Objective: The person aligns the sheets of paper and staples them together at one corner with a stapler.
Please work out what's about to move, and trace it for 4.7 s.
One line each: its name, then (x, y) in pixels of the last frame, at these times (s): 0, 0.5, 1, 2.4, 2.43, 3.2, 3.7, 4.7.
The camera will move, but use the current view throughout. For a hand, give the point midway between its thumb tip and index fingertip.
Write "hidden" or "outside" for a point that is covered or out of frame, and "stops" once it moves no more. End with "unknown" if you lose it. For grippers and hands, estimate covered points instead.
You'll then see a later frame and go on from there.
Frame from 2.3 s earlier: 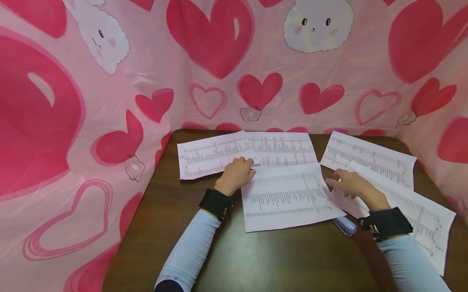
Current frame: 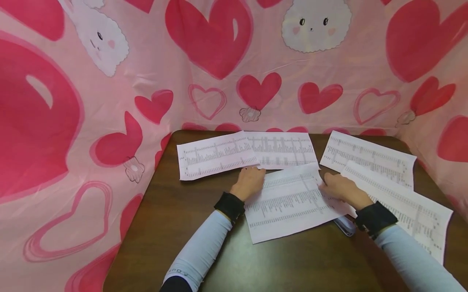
printed white paper sheet: (290, 200) (290, 203) (299, 220) (302, 216) (302, 216) (304, 214) (302, 210) (294, 203)
left hand: (259, 178) (257, 181) (265, 181) (275, 185) (275, 185) (274, 184) (270, 185) (262, 180)
right hand: (322, 189) (321, 188) (323, 188) (316, 175) (316, 175) (314, 170) (317, 167) (328, 166)

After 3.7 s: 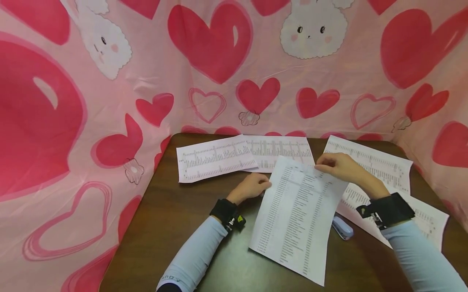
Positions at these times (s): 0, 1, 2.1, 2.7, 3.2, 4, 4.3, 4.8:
printed white paper sheet: (300, 213) (292, 206) (280, 208) (274, 214) (270, 224) (265, 230) stops
left hand: (268, 187) (260, 182) (244, 187) (233, 197) (228, 207) (225, 217) stops
right hand: (315, 170) (325, 169) (307, 165) (295, 170) (288, 176) (282, 183) stops

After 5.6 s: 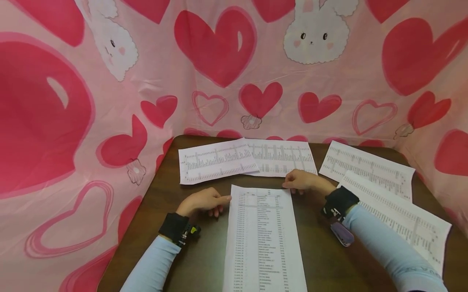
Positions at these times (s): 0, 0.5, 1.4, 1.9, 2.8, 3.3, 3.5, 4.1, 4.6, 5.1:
left hand: (222, 208) (214, 192) (185, 167) (176, 166) (173, 173) (173, 182) (174, 183) (173, 186) (175, 186) (173, 180)
right hand: (283, 189) (283, 180) (266, 164) (261, 162) (260, 160) (259, 164) (258, 164) (256, 167) (254, 167) (251, 166)

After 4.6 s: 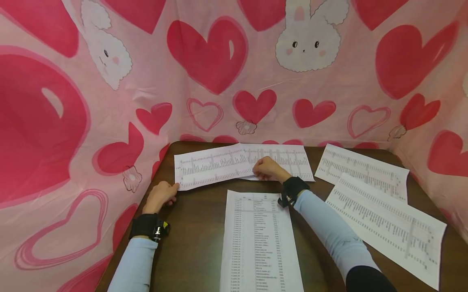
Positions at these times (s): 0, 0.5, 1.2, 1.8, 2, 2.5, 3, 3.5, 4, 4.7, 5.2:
printed white paper sheet: (214, 166) (211, 167) (211, 167) (211, 164) (211, 163) (210, 161) (212, 158) (212, 153) (211, 154) (213, 154) (220, 167)
left hand: (171, 193) (169, 187) (168, 184) (168, 182) (168, 182) (164, 180) (165, 176) (169, 171) (179, 171) (174, 170) (176, 175)
right hand: (250, 172) (247, 171) (245, 169) (245, 171) (246, 171) (246, 170) (248, 166) (248, 165) (247, 165) (252, 155) (255, 153)

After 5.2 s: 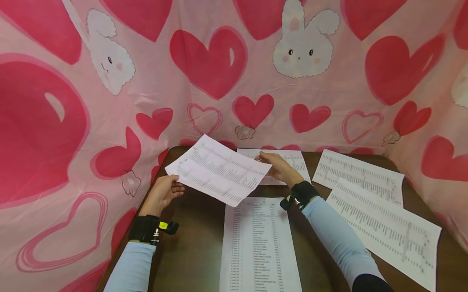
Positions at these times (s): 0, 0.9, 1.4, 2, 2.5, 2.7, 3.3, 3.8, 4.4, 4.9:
printed white paper sheet: (219, 170) (233, 193) (236, 199) (239, 199) (246, 208) (251, 211) (257, 223) (259, 233) (261, 237) (259, 244)
left hand: (175, 177) (190, 183) (194, 182) (198, 177) (206, 177) (211, 179) (216, 186) (220, 196) (221, 203) (221, 212)
right hand: (254, 157) (245, 168) (248, 171) (255, 173) (269, 180) (275, 183) (285, 199) (289, 210) (291, 216) (288, 225)

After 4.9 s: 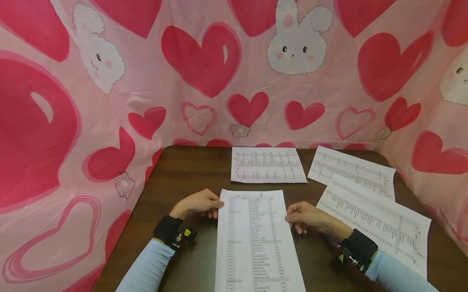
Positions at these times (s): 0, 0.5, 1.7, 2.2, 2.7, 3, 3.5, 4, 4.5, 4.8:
left hand: (218, 211) (220, 214) (219, 216) (216, 204) (213, 186) (213, 178) (215, 175) (219, 172) stops
right hand: (285, 223) (285, 225) (284, 226) (286, 215) (292, 192) (294, 183) (295, 177) (295, 172) (297, 167) (298, 164)

